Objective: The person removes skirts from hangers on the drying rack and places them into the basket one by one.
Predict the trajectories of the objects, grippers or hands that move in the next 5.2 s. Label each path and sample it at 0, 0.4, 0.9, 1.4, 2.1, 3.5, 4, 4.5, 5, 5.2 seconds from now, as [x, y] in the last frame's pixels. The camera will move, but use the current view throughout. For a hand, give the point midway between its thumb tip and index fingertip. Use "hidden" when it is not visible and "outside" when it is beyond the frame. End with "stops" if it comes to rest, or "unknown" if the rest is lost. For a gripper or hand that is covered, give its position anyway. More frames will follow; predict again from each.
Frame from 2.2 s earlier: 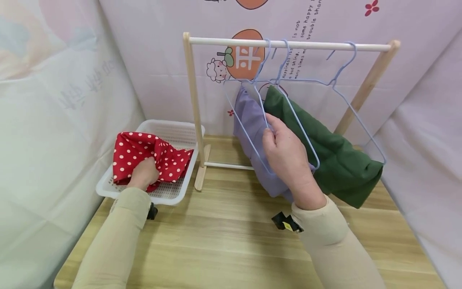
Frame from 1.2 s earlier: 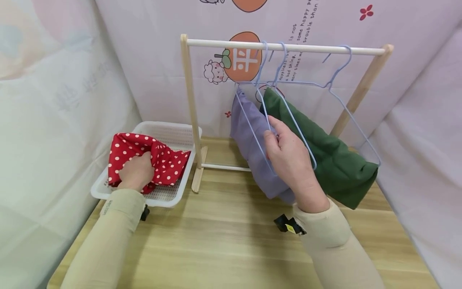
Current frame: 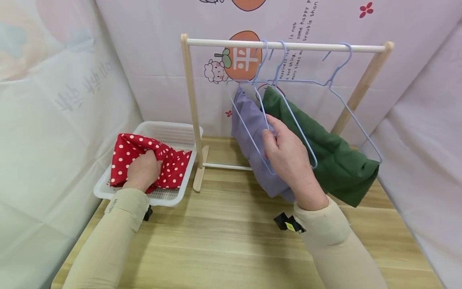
right hand: [269, 120] [270, 120] [270, 121] [272, 125] [276, 128] [309, 115] [304, 121] [302, 122] stops

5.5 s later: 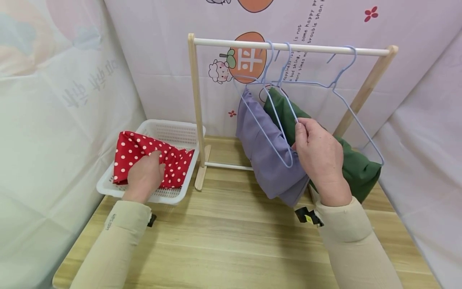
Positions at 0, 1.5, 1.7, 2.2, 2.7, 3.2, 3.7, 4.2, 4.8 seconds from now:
left hand: [167, 161] [238, 162] [242, 162] [245, 161] [247, 161] [248, 160] stops

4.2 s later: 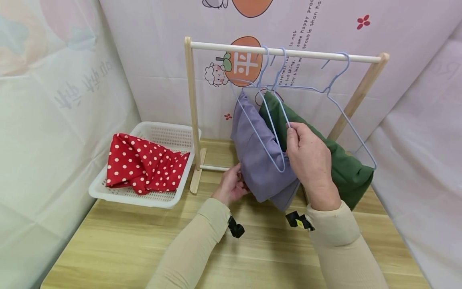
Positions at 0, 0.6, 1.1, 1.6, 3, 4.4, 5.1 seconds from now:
lavender skirt: [263, 156] [261, 157] [256, 158] [252, 157] [254, 159] [249, 159] [246, 159]
left hand: [249, 165] [246, 165] [236, 157] [232, 156] [229, 155] [221, 157] [217, 161]

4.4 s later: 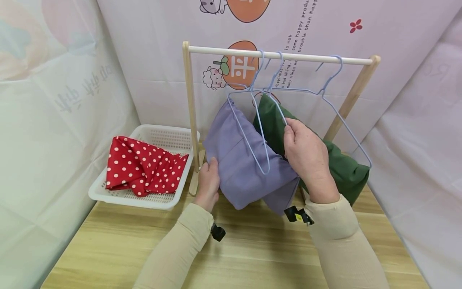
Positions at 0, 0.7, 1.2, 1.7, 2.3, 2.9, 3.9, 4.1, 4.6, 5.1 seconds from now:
lavender skirt: [247, 161] [244, 161] [242, 162] [242, 163] [242, 165] [242, 168] [238, 169] stops
left hand: [220, 159] [216, 163] [213, 165] [211, 169] [208, 172] [207, 174] [199, 178] [198, 179] [194, 179] [192, 181]

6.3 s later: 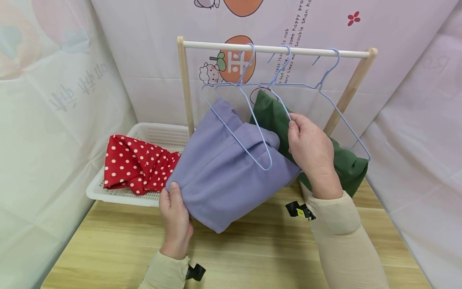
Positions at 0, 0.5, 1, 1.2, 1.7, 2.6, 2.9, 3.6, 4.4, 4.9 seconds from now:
lavender skirt: [229, 169] [226, 169] [225, 169] [224, 170] [223, 171] [220, 184] [201, 195] [181, 178] [159, 166] [154, 162]
left hand: [182, 182] [178, 181] [173, 180] [171, 180] [168, 179] [160, 180] [158, 176] [152, 137] [140, 111] [131, 105]

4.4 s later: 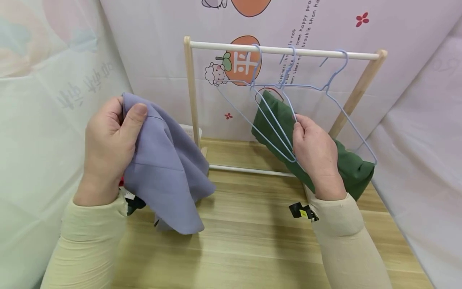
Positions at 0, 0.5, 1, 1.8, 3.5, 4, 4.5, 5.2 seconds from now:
lavender skirt: [166, 165] [161, 161] [159, 151] [152, 120] [118, 103] [122, 111] [144, 136] [158, 150]
left hand: [148, 111] [140, 104] [127, 85] [111, 65] [60, 37] [76, 48] [114, 89] [130, 118]

